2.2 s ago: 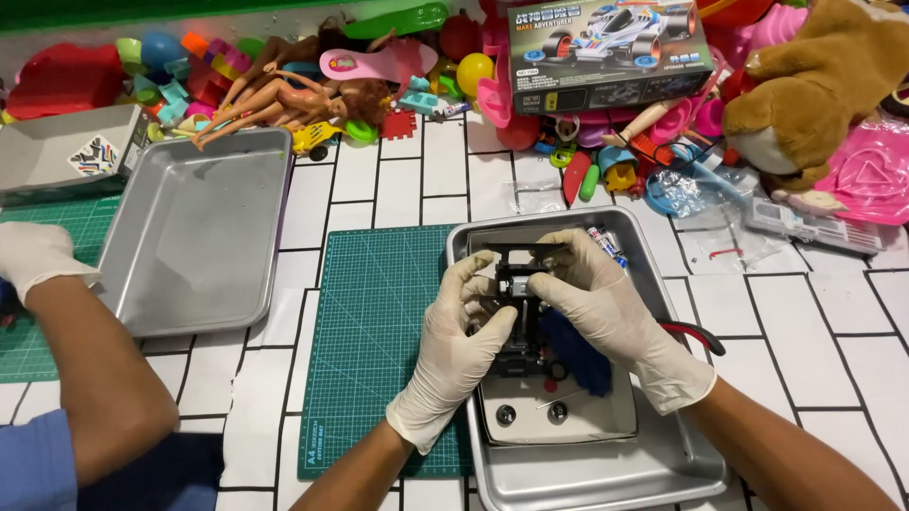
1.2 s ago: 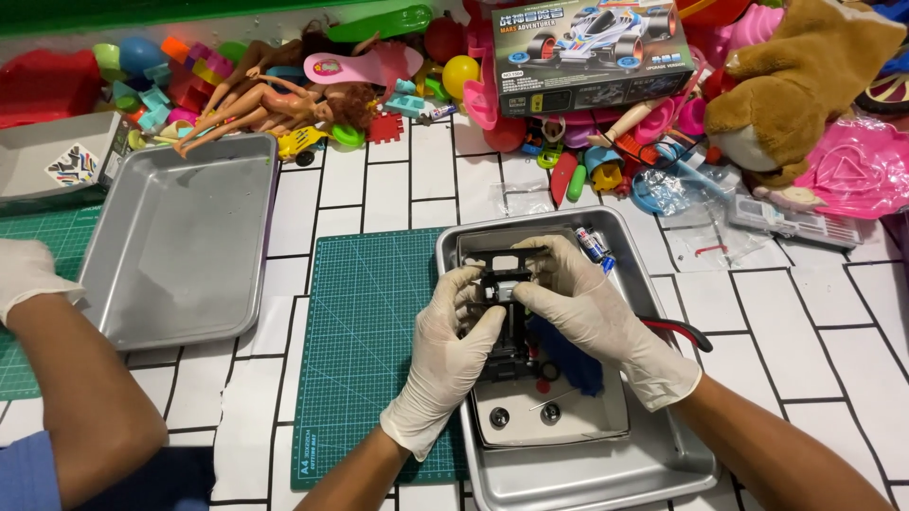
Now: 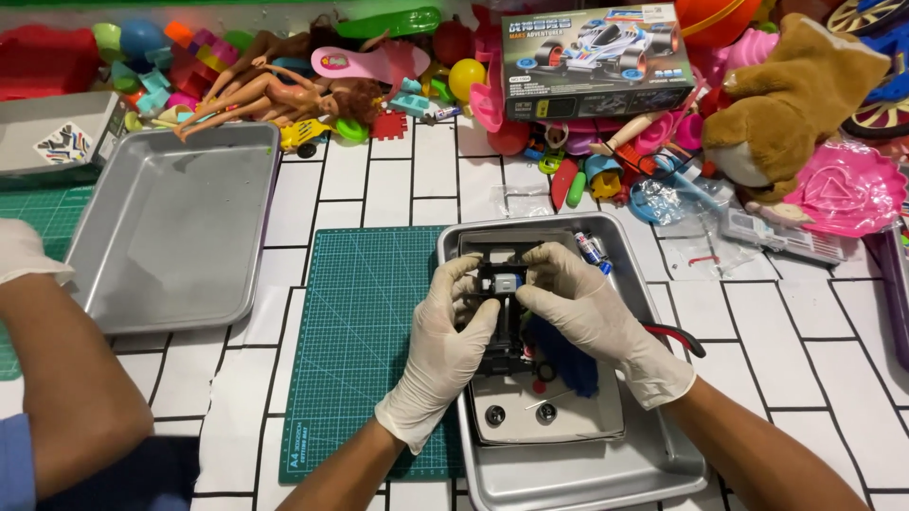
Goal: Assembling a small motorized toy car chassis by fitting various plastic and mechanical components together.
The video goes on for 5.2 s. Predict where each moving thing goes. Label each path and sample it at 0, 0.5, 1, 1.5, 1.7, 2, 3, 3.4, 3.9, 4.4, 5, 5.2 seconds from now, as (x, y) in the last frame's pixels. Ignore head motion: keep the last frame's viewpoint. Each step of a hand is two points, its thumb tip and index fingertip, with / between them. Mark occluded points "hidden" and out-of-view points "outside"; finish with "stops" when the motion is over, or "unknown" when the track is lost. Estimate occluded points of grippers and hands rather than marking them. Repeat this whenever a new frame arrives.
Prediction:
black toy car chassis with motor: (501, 309) (505, 314) (505, 307) (506, 311) (507, 314) (507, 313) (508, 319) (508, 312) (508, 319) (508, 320) (489, 309) (468, 292)
left hand: (498, 303)/(482, 258) (497, 300)/(488, 262) (486, 294)/(482, 280) (482, 288)/(487, 285) (488, 289)/(491, 289) (490, 290)/(494, 288) (495, 297)/(495, 296) (486, 295)/(485, 267) (493, 289)/(486, 265) (504, 291)/(498, 272) (480, 279)/(476, 260) (456, 268)/(451, 254)
right hand: (512, 295)/(516, 267) (509, 293)/(510, 271) (511, 286)/(514, 260) (514, 289)/(510, 262) (513, 292)/(510, 267) (515, 289)/(512, 269) (511, 291)/(505, 269) (519, 288)/(514, 265) (516, 292)/(510, 271) (510, 291)/(505, 271) (527, 269)/(516, 258) (533, 307)/(533, 288)

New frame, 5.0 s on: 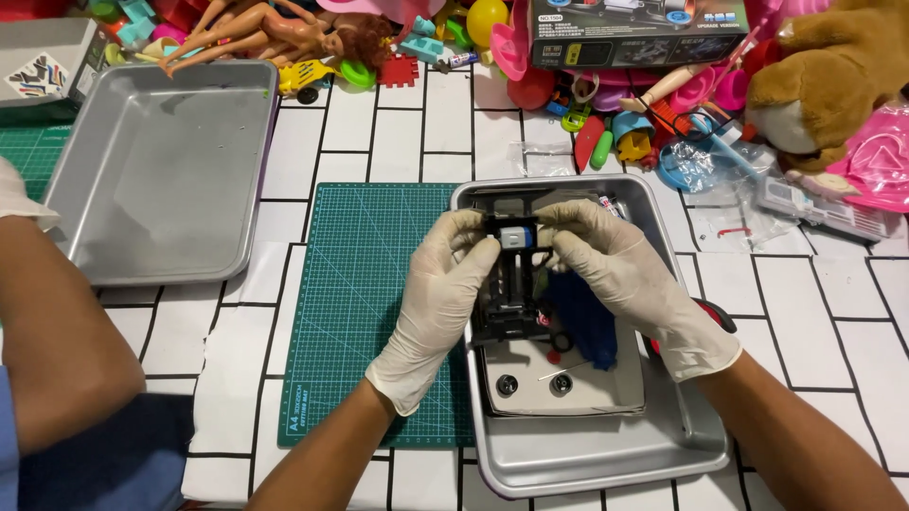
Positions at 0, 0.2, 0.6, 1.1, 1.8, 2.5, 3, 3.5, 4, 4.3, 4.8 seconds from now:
black toy car chassis with motor: (508, 273) (488, 252) (491, 260) (490, 262) (479, 251) (393, 237) (402, 233) (401, 229) (411, 260) stops
thin metal axle rod: hidden hidden hidden hidden hidden (522, 287) (523, 280) (530, 264) (525, 264) (523, 270) (526, 257)
left hand: (503, 238)/(498, 217) (476, 225)/(471, 209) (469, 231)/(471, 214) (475, 230)/(473, 211) (471, 236)/(456, 204) (391, 203)/(378, 192) (392, 207)/(386, 188) (383, 207)/(381, 176) (413, 220)/(391, 212) (526, 289)/(522, 262) (519, 272)/(519, 265)
right hand: (553, 230)/(539, 218) (554, 272)/(555, 252) (559, 286)/(561, 280) (542, 297)/(554, 282) (545, 269)/(549, 267) (554, 267)/(552, 276) (568, 262)/(559, 265) (564, 262)/(554, 264) (559, 258)/(568, 253) (543, 268)/(554, 262) (545, 258)/(537, 249)

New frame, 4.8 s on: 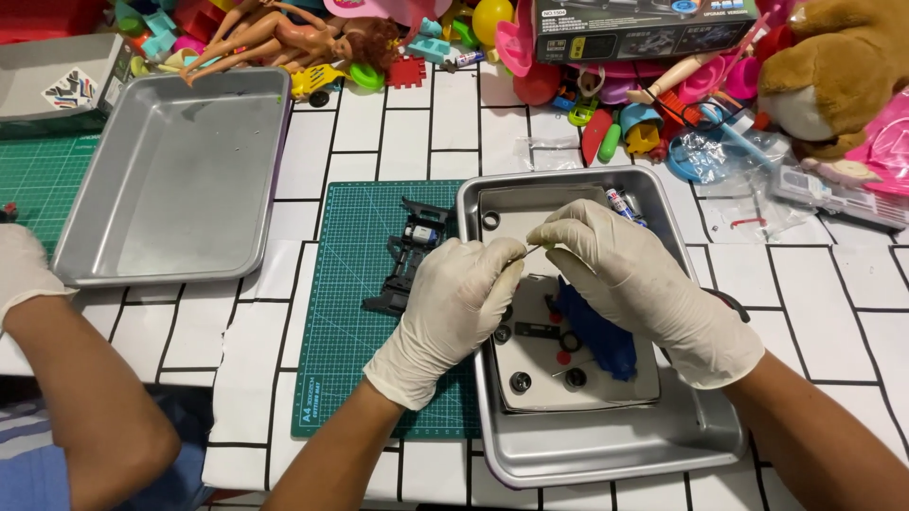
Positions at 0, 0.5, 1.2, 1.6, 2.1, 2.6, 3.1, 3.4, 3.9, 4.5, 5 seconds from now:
thin metal axle rod: (528, 251) (531, 251) (529, 252) (531, 251) (527, 247) (529, 251) (522, 266) (508, 258) (531, 261) (529, 260) (540, 242)
small light green gear: hidden (546, 247) (544, 249) (541, 246) (538, 241) (539, 249) (533, 265) (511, 250) (529, 254) (513, 249) (515, 234)
left hand: (522, 266)/(521, 259) (522, 265)/(522, 260) (517, 270)/(523, 261) (513, 266)/(526, 254) (518, 260)/(528, 251) (524, 267)/(533, 254) (529, 268)/(536, 265) (523, 256)/(517, 254) (540, 272)/(517, 217) (525, 266)/(522, 230) (447, 258)/(387, 223)
right hand: (548, 252)/(540, 243) (548, 255)/(536, 244) (547, 254)/(539, 244) (542, 251)/(541, 241) (549, 243)/(549, 226) (547, 250)/(542, 247) (542, 259)/(539, 258) (529, 274)/(531, 264) (531, 265)/(537, 264) (535, 267)/(534, 261) (550, 247)/(546, 241)

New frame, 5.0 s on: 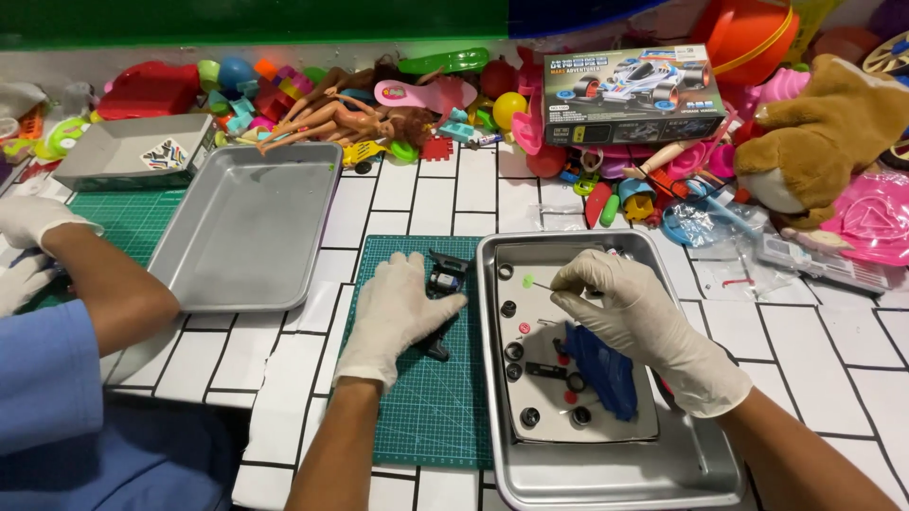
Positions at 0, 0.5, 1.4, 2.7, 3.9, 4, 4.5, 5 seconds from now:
black toy car chassis with motor: (439, 302) (435, 288) (504, 286) (522, 315) stops
small light green gear: (527, 281) (527, 283) (530, 284) (535, 277) (518, 278) (517, 279) (509, 276) (517, 280)
left hand: (467, 301)/(416, 270) (451, 304)/(422, 272) (509, 307)/(496, 248) (511, 297)/(517, 255) (512, 297)/(518, 259) (515, 296)/(520, 259) (507, 289)/(506, 260) (518, 296)/(516, 267)

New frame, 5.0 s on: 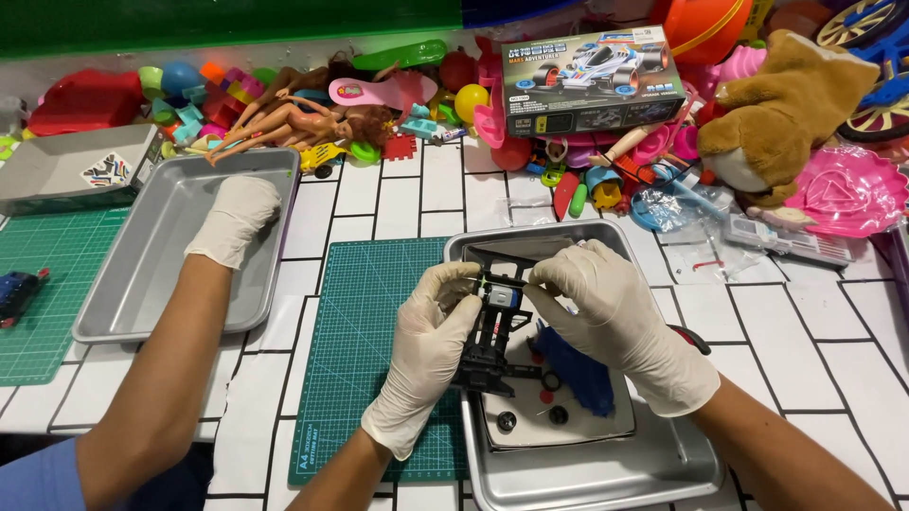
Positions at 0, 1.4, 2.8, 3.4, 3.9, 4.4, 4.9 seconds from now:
black toy car chassis with motor: (491, 322) (506, 318) (519, 313) (514, 315) (502, 322) (501, 315) (499, 315)
left hand: (485, 300)/(481, 269) (470, 290)/(477, 267) (468, 291)/(472, 292) (477, 291)/(477, 291) (473, 290)/(473, 290) (484, 298)/(475, 264) (481, 296)/(474, 263)
right hand: (528, 277)/(532, 281) (525, 278)/(523, 262) (530, 271)/(525, 252) (524, 272)/(525, 258) (521, 280)/(520, 281) (528, 270)/(524, 270) (525, 273)/(527, 276)

